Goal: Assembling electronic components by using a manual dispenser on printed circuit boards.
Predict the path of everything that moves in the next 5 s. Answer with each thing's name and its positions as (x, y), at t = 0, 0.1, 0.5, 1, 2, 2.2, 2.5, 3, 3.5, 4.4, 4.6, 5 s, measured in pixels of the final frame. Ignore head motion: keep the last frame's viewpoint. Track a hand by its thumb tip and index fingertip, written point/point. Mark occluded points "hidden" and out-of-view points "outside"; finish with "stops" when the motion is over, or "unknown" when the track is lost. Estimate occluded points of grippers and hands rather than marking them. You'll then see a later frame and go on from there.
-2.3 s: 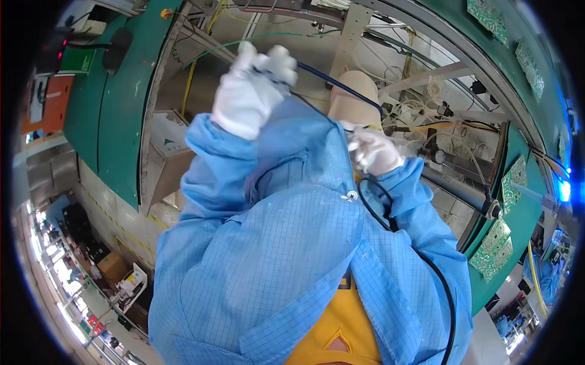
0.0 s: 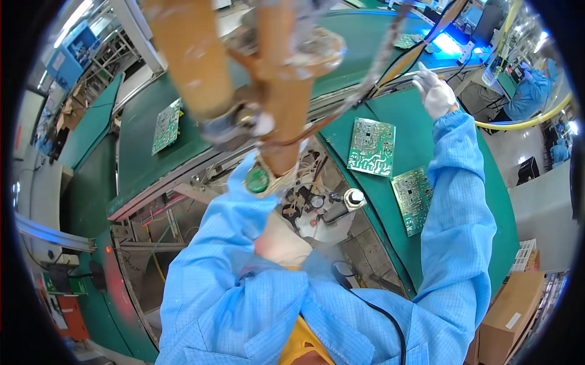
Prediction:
orange glue dispenser with blue nozzle: (274, 100) (279, 99) (178, 153) (152, 175) (134, 235) (131, 219) (154, 207) (189, 189) (340, 74) (374, 52) (350, 83) (351, 33)
green and cream circuit board: (167, 126) (167, 126) (167, 126) (167, 126) (167, 126) (167, 126) (167, 126) (167, 126) (167, 126) (161, 173) (190, 214) (128, 266)
left hand: (312, 143)/(304, 139) (303, 155)/(299, 158) (220, 203)/(220, 208) (217, 219)/(218, 228) (236, 230)/(234, 238) (237, 228)/(236, 236) unknown
right hand: (447, 96)/(443, 88) (457, 103)/(457, 92) (423, 99)/(427, 103) (424, 98)/(422, 97) (426, 100)/(427, 102) (426, 98)/(426, 101) (421, 99)/(419, 99) (411, 94)/(416, 100) (421, 86)/(430, 90) (261, 107)/(261, 70) (253, 110)/(230, 90) (265, 77)/(252, 49)

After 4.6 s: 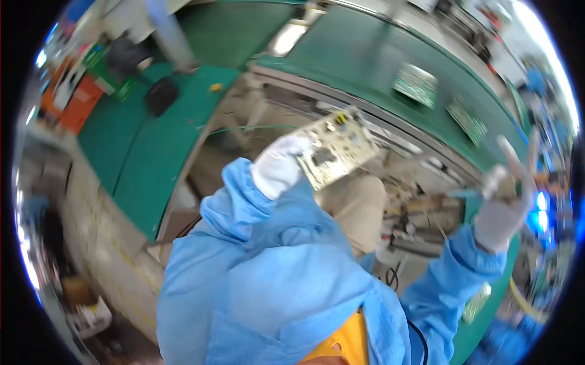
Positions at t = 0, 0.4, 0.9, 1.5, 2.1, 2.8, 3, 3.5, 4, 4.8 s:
orange glue dispenser with blue nozzle: (521, 189) (539, 164) (538, 152) (539, 154) (529, 149) (525, 152) (530, 144) (536, 154) (537, 162) (522, 110)
green and cream circuit board: (334, 148) (207, 136) (167, 122) (163, 102) (309, 142) (396, 174) (400, 177) (407, 196) (406, 200) (380, 183)
left hand: (301, 135)/(323, 127) (176, 153)/(195, 124) (139, 140)/(155, 117) (131, 116)/(135, 109) (280, 137)/(299, 124) (384, 177)/(395, 158) (393, 178)/(407, 163) (400, 199)/(404, 183) (402, 201)/(408, 186) (367, 183)/(374, 175)
right hand: (512, 170)/(511, 143) (520, 156)/(519, 125) (524, 146)/(506, 119) (522, 146)/(501, 123) (519, 144)/(505, 109) (515, 145)/(504, 109) (489, 136)/(497, 113) (516, 143)/(495, 98) (514, 153)/(498, 106) (516, 132)/(501, 103)

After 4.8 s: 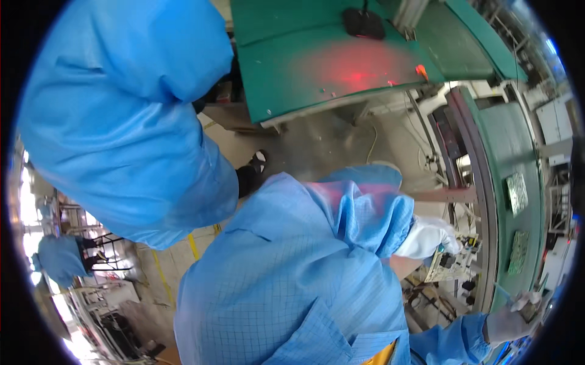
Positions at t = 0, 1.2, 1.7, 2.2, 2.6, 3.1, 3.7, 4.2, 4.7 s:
green and cream circuit board: (452, 258) (452, 277) (451, 279) (450, 276) (442, 274) (454, 275) (456, 270) (500, 111) (436, 31)
left hand: (455, 251)/(459, 250) (457, 260)/(460, 255) (459, 262)/(459, 260) (450, 257)/(458, 255) (437, 252)/(446, 250) (461, 251)/(464, 256) (464, 238)/(467, 244) (489, 111)/(494, 96) (483, 81)/(486, 69)

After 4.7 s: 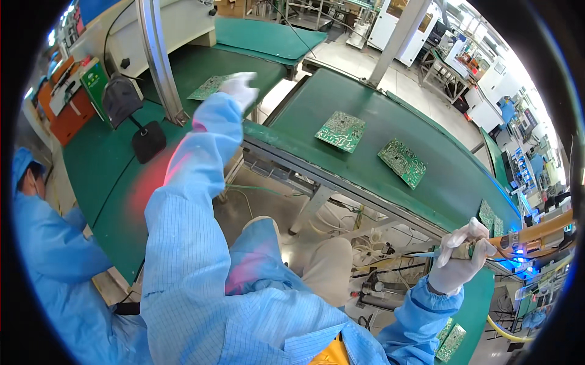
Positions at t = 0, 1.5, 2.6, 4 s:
orange glue dispenser with blue nozzle: (505, 245) (514, 220) (505, 224) (495, 233)
green and cream circuit board: (341, 130) (153, 165) (252, 193) (365, 259)
left hand: (261, 91)/(259, 76) (146, 183)/(156, 173) (241, 217)/(251, 187) (361, 279)/(366, 242)
right hand: (487, 240)/(474, 220) (484, 219)/(471, 197) (483, 221)/(474, 187) (477, 222)/(456, 180)

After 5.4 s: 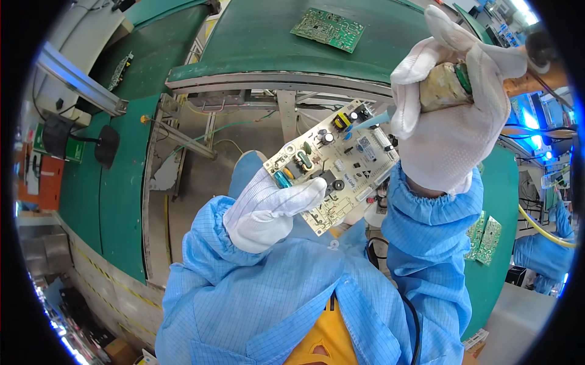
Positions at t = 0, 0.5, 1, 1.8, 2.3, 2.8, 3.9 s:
orange glue dispenser with blue nozzle: (516, 75) (513, 75) (515, 79) (518, 84) (519, 87) (510, 62) (534, 105)
green and cream circuit board: (333, 166) (333, 176) (330, 173) (311, 159) (307, 160) (217, 74) (120, 73)
green and cream circuit board: (327, 29) (327, 29) (327, 29) (327, 29) (327, 29) (327, 29) (281, 23)
left hand: (315, 190)/(322, 169) (319, 197)/(327, 168) (310, 188)/(317, 162) (281, 171)/(292, 153) (272, 169)/(288, 148) (225, 87)/(233, 64) (334, 31)/(317, 5)
right hand: (426, 72)/(423, 34) (426, 76)/(421, 36) (468, 70)/(419, 31) (484, 77)/(443, 30) (477, 88)/(443, 40) (444, 56)/(455, 28) (508, 97)/(480, 73)

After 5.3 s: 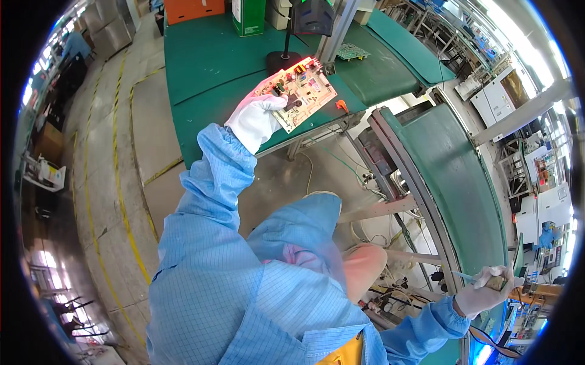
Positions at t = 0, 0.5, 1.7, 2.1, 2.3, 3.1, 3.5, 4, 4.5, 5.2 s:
green and cream circuit board: (294, 94) (296, 71) (428, 267) (425, 265) (424, 271) (426, 274) (425, 270) (424, 274) (419, 270) (420, 264)
left hand: (282, 100)/(291, 84) (274, 70)/(279, 66) (417, 269)/(433, 250) (419, 274)/(428, 257) (420, 277)/(424, 262) (421, 282)/(429, 263) (418, 273)/(426, 261) (415, 278)/(427, 266) (415, 268)/(419, 257) (415, 256)/(418, 249)
right hand: (512, 279)/(508, 261) (507, 282)/(507, 265) (512, 277)/(508, 256) (510, 268)/(508, 246) (509, 270)/(508, 247) (513, 281)/(508, 255) unknown

